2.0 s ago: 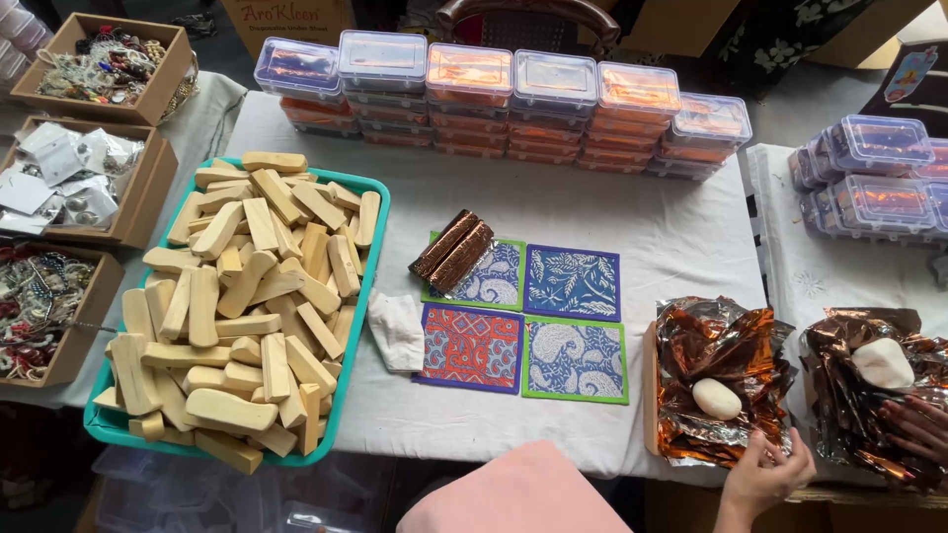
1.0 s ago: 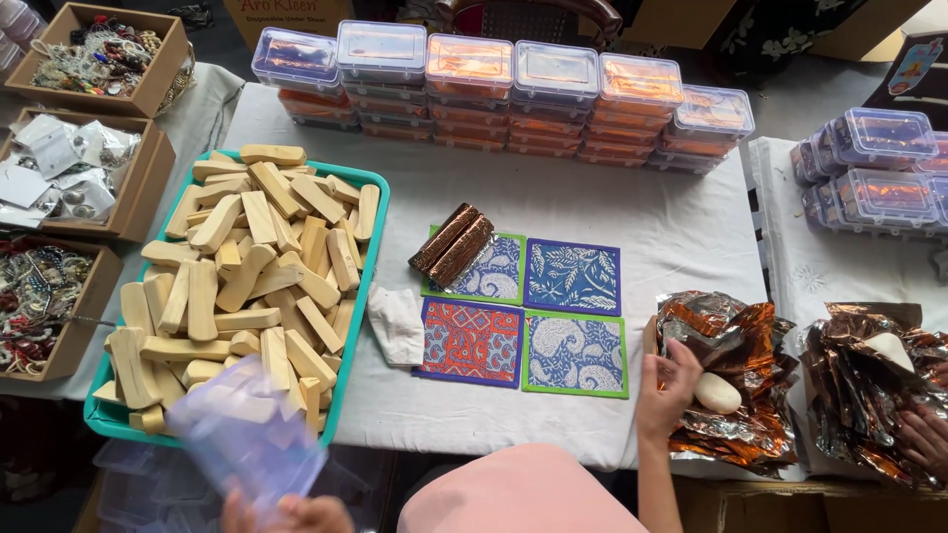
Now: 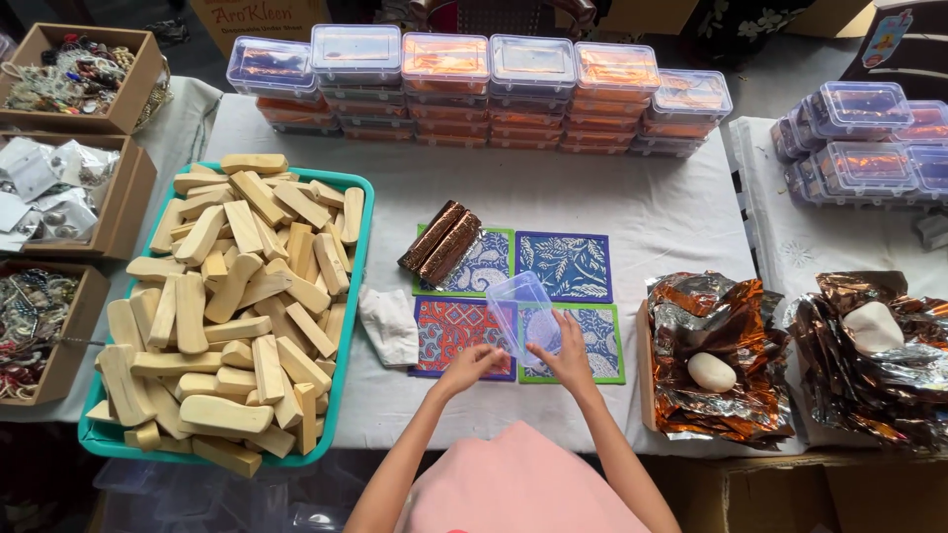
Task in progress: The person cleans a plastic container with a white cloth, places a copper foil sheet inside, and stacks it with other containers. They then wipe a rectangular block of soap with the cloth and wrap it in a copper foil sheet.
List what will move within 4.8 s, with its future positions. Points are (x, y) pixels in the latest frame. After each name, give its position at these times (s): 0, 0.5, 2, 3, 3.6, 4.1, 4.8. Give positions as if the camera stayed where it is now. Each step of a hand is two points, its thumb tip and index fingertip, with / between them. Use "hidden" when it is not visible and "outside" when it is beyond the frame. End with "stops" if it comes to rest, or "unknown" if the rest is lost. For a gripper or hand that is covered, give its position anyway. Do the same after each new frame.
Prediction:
white cloth: (390, 324) (390, 324) (417, 300) (515, 305) (512, 323) (501, 320) (487, 309)
left hand: (499, 345)/(501, 345) (485, 334)/(501, 310) (435, 316)/(434, 300) (503, 353)/(478, 311) (506, 353)/(476, 312) (504, 350)/(473, 310) (499, 351)/(474, 312)
right hand: (524, 344)/(553, 308) (527, 370)/(545, 306) (545, 320)/(567, 296) (501, 327)/(502, 308) (515, 342)/(509, 325) (515, 318)/(507, 305) (485, 318)/(485, 316)

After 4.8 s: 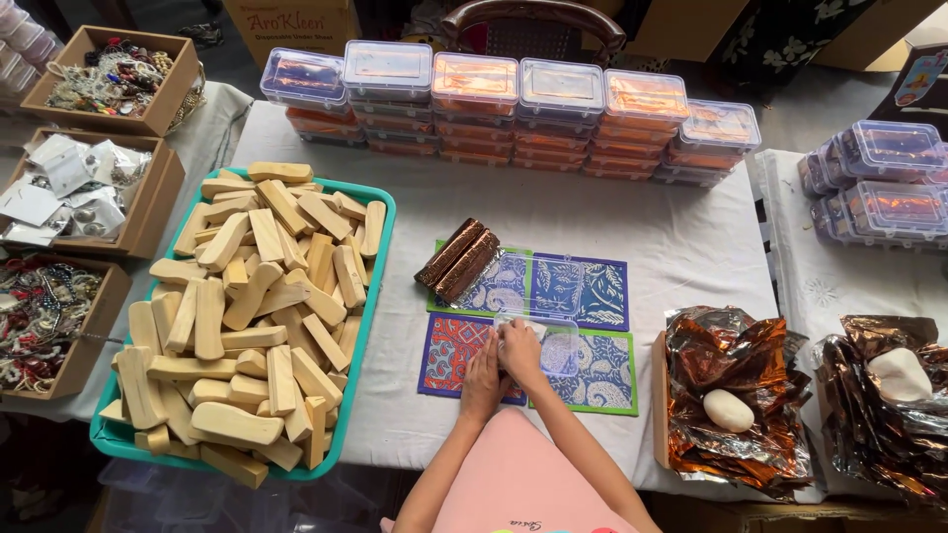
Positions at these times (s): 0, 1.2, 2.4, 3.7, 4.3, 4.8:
white cloth: (504, 329) (511, 341) (508, 325) (395, 336) stops
rolled copper foil sheet: (467, 266) (467, 266) (467, 266) (475, 258) (485, 261) (534, 307)
left hand: (513, 373)/(491, 332) (519, 374)/(492, 334) (514, 357)/(478, 330) (469, 276)/(455, 260) (478, 288)/(459, 267) (522, 327)/(499, 306)
right hand: (501, 338)/(501, 336) (526, 340)/(518, 329) (515, 337)/(513, 329) (525, 370)/(526, 358) (529, 352)/(543, 324) (545, 315)/(538, 310)

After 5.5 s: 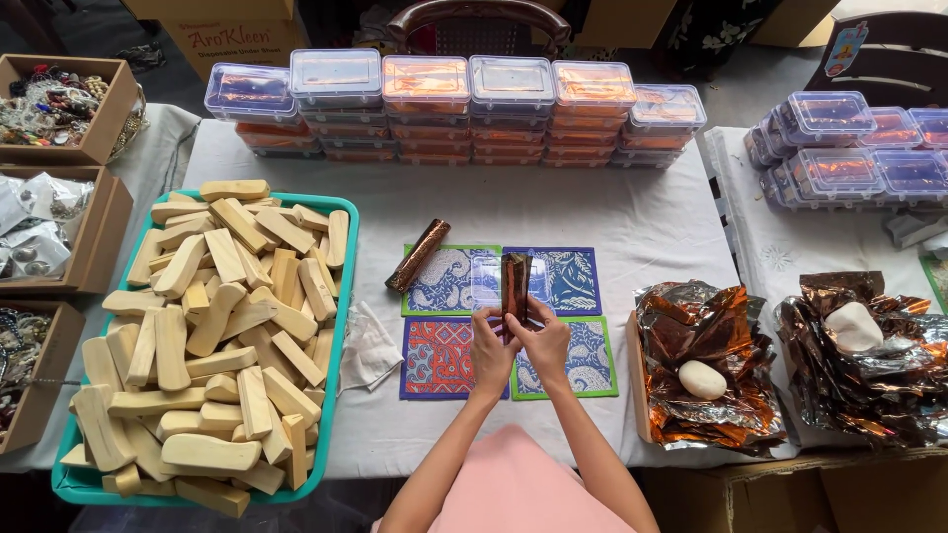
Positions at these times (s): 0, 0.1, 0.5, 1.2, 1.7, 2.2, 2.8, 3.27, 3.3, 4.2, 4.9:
rolled copper foil sheet: (515, 295) (520, 292) (505, 328) (511, 350) stops
rolled copper foil sheet: (418, 255) (418, 255) (418, 255) (418, 255) (418, 255) (418, 255) (418, 255) (424, 247) (424, 247) (472, 289) (511, 303)
left hand: (522, 327)/(496, 314) (525, 333)/(498, 311) (469, 330)/(462, 315) (507, 365)/(502, 338) (502, 362)/(499, 335) (483, 343)/(488, 324) (443, 287)/(425, 265) (419, 276)/(401, 252) (419, 277)/(401, 252) (468, 317)/(470, 310) (513, 351)/(496, 329)
right hand: (509, 315)/(526, 293) (516, 313)/(534, 287) (522, 345)/(519, 314) (522, 361)/(516, 337) (529, 361)/(525, 335) (526, 362)/(524, 332) (529, 360)/(531, 336) (531, 356)/(532, 337) (532, 356)/(531, 338) (511, 327)/(520, 306) (506, 327)/(520, 303)

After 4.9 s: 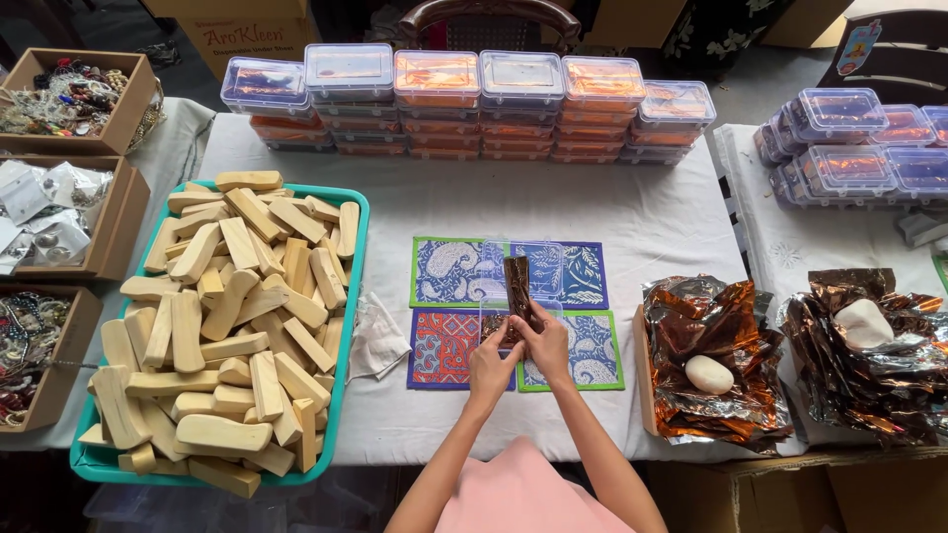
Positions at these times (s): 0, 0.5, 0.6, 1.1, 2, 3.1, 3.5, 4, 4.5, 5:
rolled copper foil sheet: (518, 295) (511, 318) (514, 315) (514, 318) (519, 316) hidden hidden hidden hidden hidden
left hand: (520, 341)/(504, 320) (486, 329)/(484, 311) (494, 325)/(491, 304) (492, 317)/(493, 306) (491, 319)/(491, 310) (483, 302)/(473, 296) (487, 319)/(474, 297) (489, 330)/(504, 307) (509, 357)/(505, 306) (507, 356)/(504, 306)
right hand: (513, 318)/(527, 294) (530, 326)/(518, 302) (530, 325)/(520, 302) (535, 321)/(528, 304) (553, 317)/(550, 291) (560, 300)/(559, 292) (552, 309)/(554, 292) (537, 324)/(537, 296) (529, 361)/(535, 295) (529, 362)/(535, 296)

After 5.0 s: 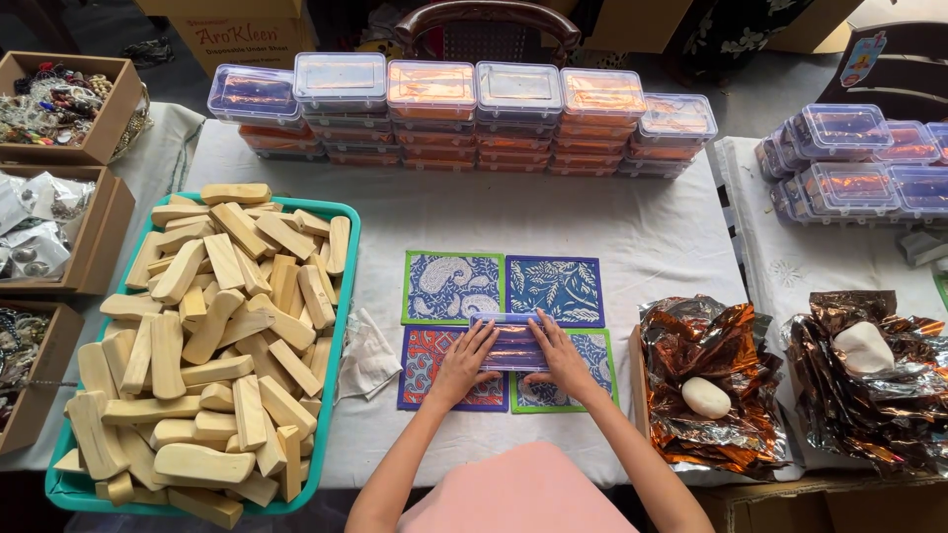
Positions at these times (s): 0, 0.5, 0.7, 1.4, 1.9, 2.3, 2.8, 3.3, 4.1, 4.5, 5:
white cloth: (366, 357) (366, 357) (366, 357) (363, 350) (493, 349) (520, 342) (513, 349) (526, 330) (521, 327) (529, 346) (504, 342)
left hand: (500, 379)/(497, 328) (498, 377)/(497, 328) (498, 377)/(497, 330) (386, 364)/(380, 354) (522, 387)/(520, 368) (500, 378)/(482, 344) (489, 374)/(461, 340) (494, 375)/(464, 338) (491, 372)/(469, 338) stops
right hand: (523, 386)/(529, 318) (525, 382)/(528, 319) (525, 381)/(528, 319) (527, 385)/(546, 344) (521, 346)/(516, 330) (540, 345)/(560, 312) (489, 362)/(490, 328) (494, 339)/(509, 304) (490, 331)/(505, 298) (506, 356)/(507, 324) (481, 361)/(482, 327)

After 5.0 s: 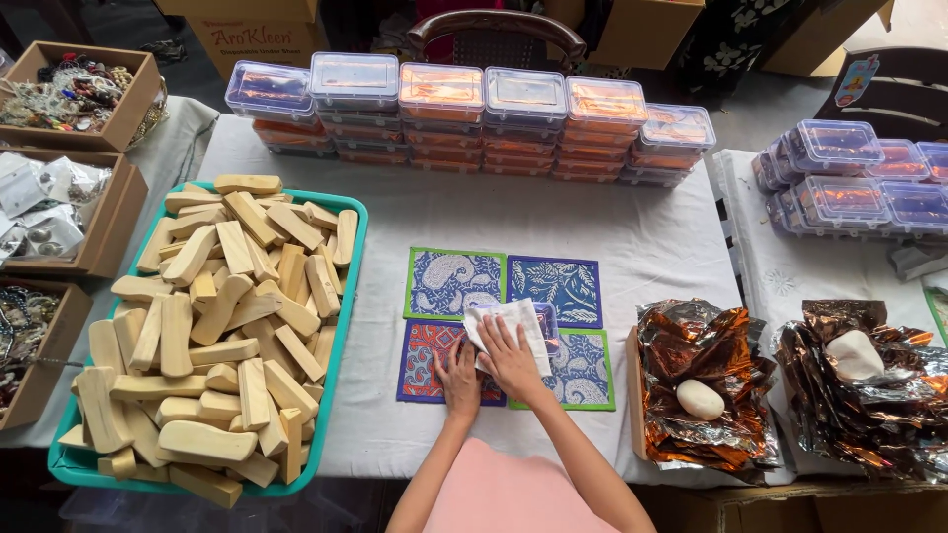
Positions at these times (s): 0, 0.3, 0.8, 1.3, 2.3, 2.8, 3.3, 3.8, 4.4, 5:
clear plastic container with hinged lid: (515, 330) (516, 335) (516, 331) (515, 351) (508, 361) (502, 344) (517, 340) (521, 338) stops
white cloth: (507, 335) (543, 337) (550, 332) (551, 333) (526, 363) (535, 365) (554, 320) (511, 332) (536, 356) (483, 386)
left hand: (486, 367)/(472, 334) (493, 366)/(473, 331) (497, 345)/(475, 319) (492, 336)/(484, 334) (491, 308)/(484, 303) (463, 313)/(464, 315) (507, 356)/(479, 330) (493, 365)/(474, 326) (498, 364)/(475, 324) (483, 380)/(463, 353)
right hand: (483, 354)/(485, 321) (518, 344)/(528, 313) (554, 327)/(564, 309) (558, 321)/(545, 317) (529, 347)/(520, 348) (544, 344)/(536, 341) (553, 328)/(556, 310) (484, 341)/(496, 308) (520, 361)/(527, 332) (486, 371)/(481, 354)

